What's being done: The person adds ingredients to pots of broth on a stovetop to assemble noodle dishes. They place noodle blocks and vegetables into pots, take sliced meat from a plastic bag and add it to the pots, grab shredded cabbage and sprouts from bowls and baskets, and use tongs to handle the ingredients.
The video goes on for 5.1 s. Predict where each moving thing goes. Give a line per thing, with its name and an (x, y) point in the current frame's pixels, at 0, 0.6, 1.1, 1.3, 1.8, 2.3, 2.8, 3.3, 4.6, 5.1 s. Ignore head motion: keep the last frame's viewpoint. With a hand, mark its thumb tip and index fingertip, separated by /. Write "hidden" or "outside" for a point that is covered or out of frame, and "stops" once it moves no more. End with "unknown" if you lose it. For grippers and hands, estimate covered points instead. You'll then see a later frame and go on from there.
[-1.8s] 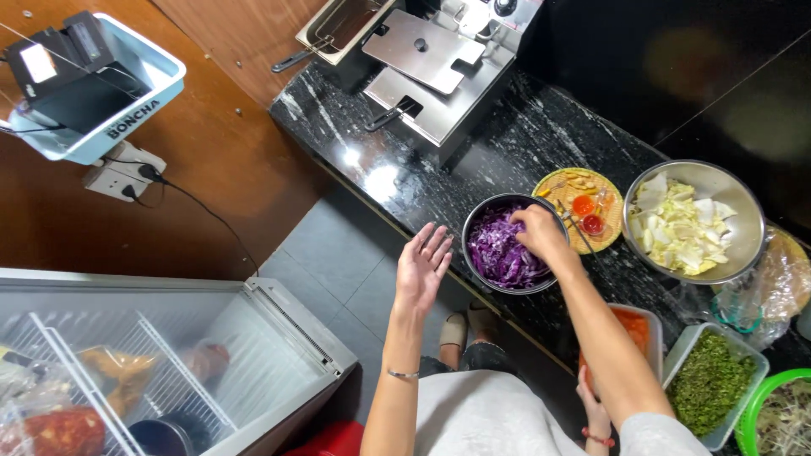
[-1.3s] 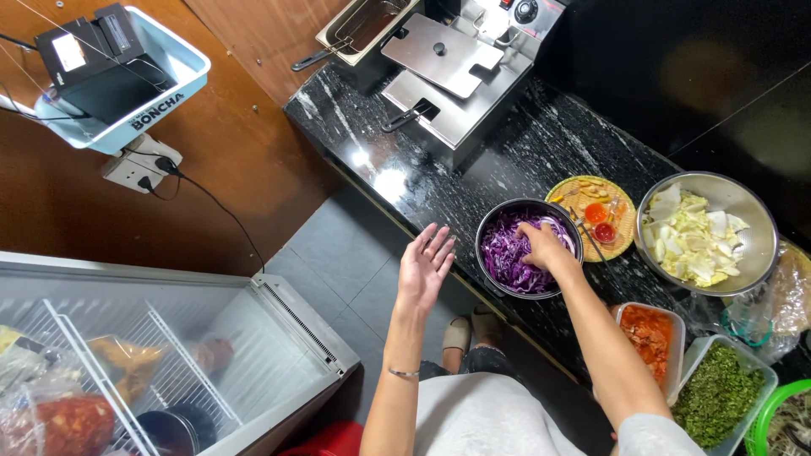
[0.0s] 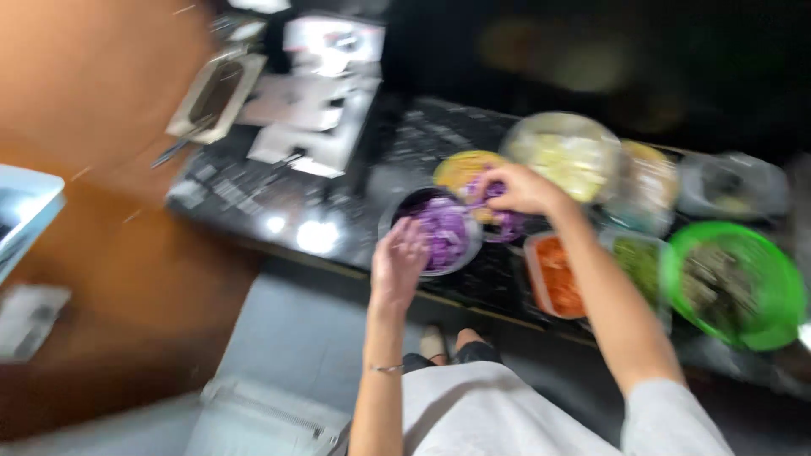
handful of shredded purple cabbage: (494, 208) (731, 248) outside outside outside outside outside outside stops
black plastic tongs: hidden (727, 304) (727, 304) (727, 304) (727, 304) (727, 304) (727, 304) (672, 284) (731, 306) (731, 306)
left hand: (392, 232)/(408, 217) (594, 239)/(605, 230) (727, 278)/(724, 261) (754, 287)/(748, 268) (779, 334)/(760, 310) (800, 360)/(774, 333) (792, 349)/(768, 323) (694, 355)/(677, 329) (718, 301)/(716, 289) outside
right hand: (491, 205)/(480, 195) (736, 251)/(722, 240) outside outside outside outside outside (670, 286)/(685, 296) (742, 303)/(771, 287) outside

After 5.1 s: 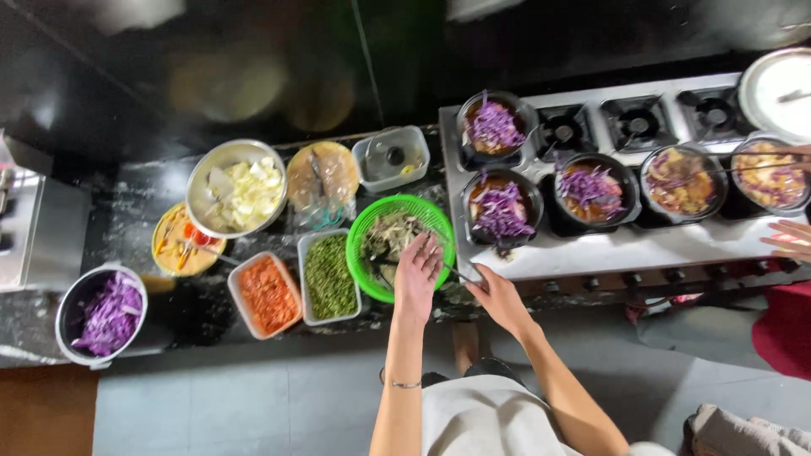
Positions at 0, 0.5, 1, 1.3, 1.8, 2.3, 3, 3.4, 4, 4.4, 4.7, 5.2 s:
metal tongs: (461, 275) (527, 243) (526, 235) (506, 238) (504, 216) (525, 230) (520, 249) (533, 231) (496, 240) (491, 237) (502, 241) (512, 213)
left hand: (411, 248)/(424, 236) (439, 224)/(448, 214) (437, 219)/(448, 207) (434, 211)/(445, 200) (429, 207)/(440, 196) (425, 221)/(438, 210) (422, 232)/(436, 220) (429, 232)/(443, 221) (417, 228)/(431, 217) (401, 225)/(414, 213) stops
right hand: (470, 286)/(477, 267) (535, 263)/(548, 245) (533, 258)/(546, 236) (512, 257)/(519, 237) (504, 224)/(514, 204) (529, 246)/(537, 233) (530, 271)/(541, 258) (538, 252)/(547, 239) (507, 258)/(513, 243) (499, 256)/(506, 239) (514, 258)/(522, 242) (518, 226)/(522, 207)

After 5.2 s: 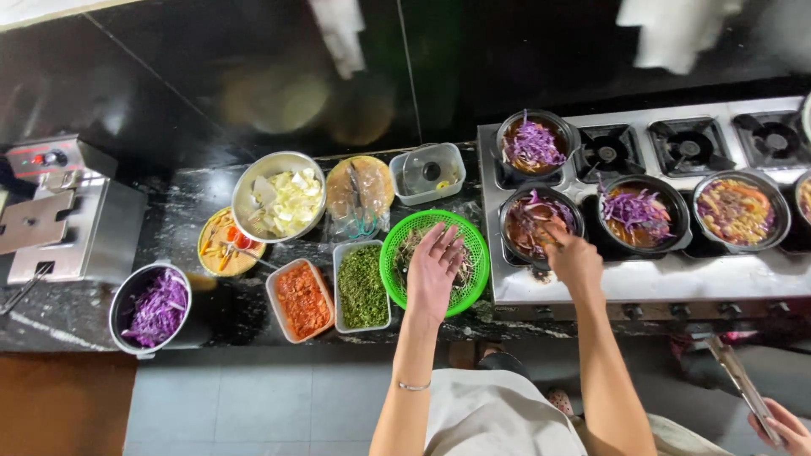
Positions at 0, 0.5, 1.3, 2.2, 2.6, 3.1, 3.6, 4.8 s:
metal tongs: (542, 233) (541, 234) (551, 255) (644, 230) (642, 232) (658, 232) (628, 212) (635, 211)
left hand: (427, 238)/(441, 225) (414, 241)/(426, 226) (431, 239)/(443, 224) (504, 263)/(511, 245) (508, 279)/(513, 259) (497, 284)/(499, 264) (496, 276)/(500, 257) (518, 265)/(522, 247)
right hand: (547, 246)/(552, 228) (544, 246)/(552, 241) (556, 268)/(567, 249) (646, 245)/(662, 230) (644, 247)/(650, 232) (667, 249)/(674, 231) (639, 224)/(643, 219) (648, 227)/(646, 223)

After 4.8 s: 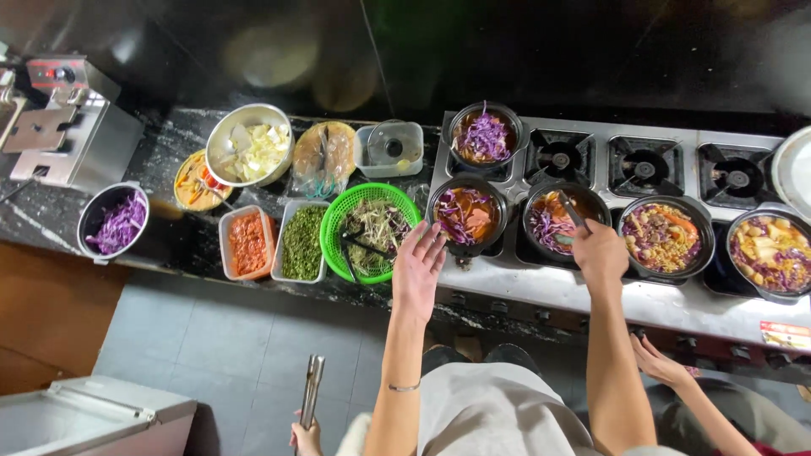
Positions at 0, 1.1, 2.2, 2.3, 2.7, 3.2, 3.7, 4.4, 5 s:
metal tongs: (573, 213) (573, 271) (578, 263) (579, 260) (569, 279) (583, 266) (596, 267) (524, 157) (492, 152)
left hand: (411, 236)/(425, 222) (419, 201)/(438, 191) (385, 197)/(402, 186) (384, 195)/(401, 185) (388, 190)/(405, 179) (402, 185)/(422, 175) (404, 183)/(424, 175) (468, 231)/(483, 234) (418, 238)/(423, 240)
right hand: (580, 231)/(582, 227) (568, 294)/(593, 281) (569, 277)/(594, 267) (571, 279)/(596, 267) (562, 301)/(586, 291) (570, 291)/(587, 286) (572, 292)/(600, 285) (513, 197)/(502, 196) (462, 197)/(469, 179)

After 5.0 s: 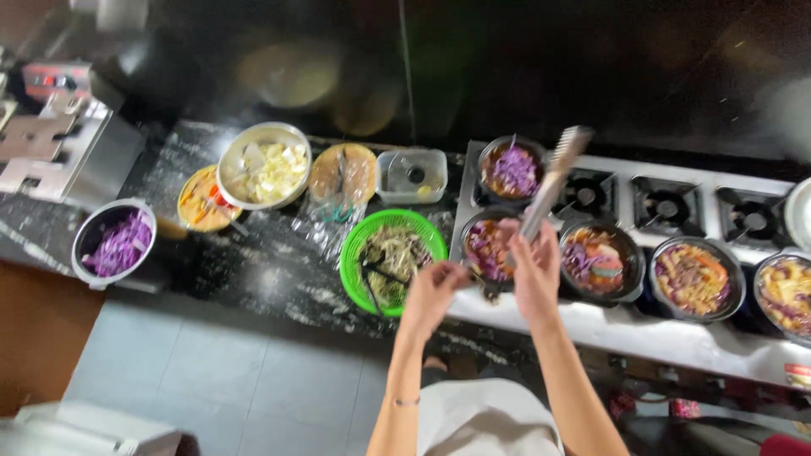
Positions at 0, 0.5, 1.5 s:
metal tongs: (547, 193) (404, 279) (423, 319)
left hand: (458, 272)/(461, 273) (398, 301)/(410, 288) (427, 350)/(425, 342)
right hand: (514, 235)/(519, 217) (411, 311)/(416, 292) (477, 323)/(486, 323)

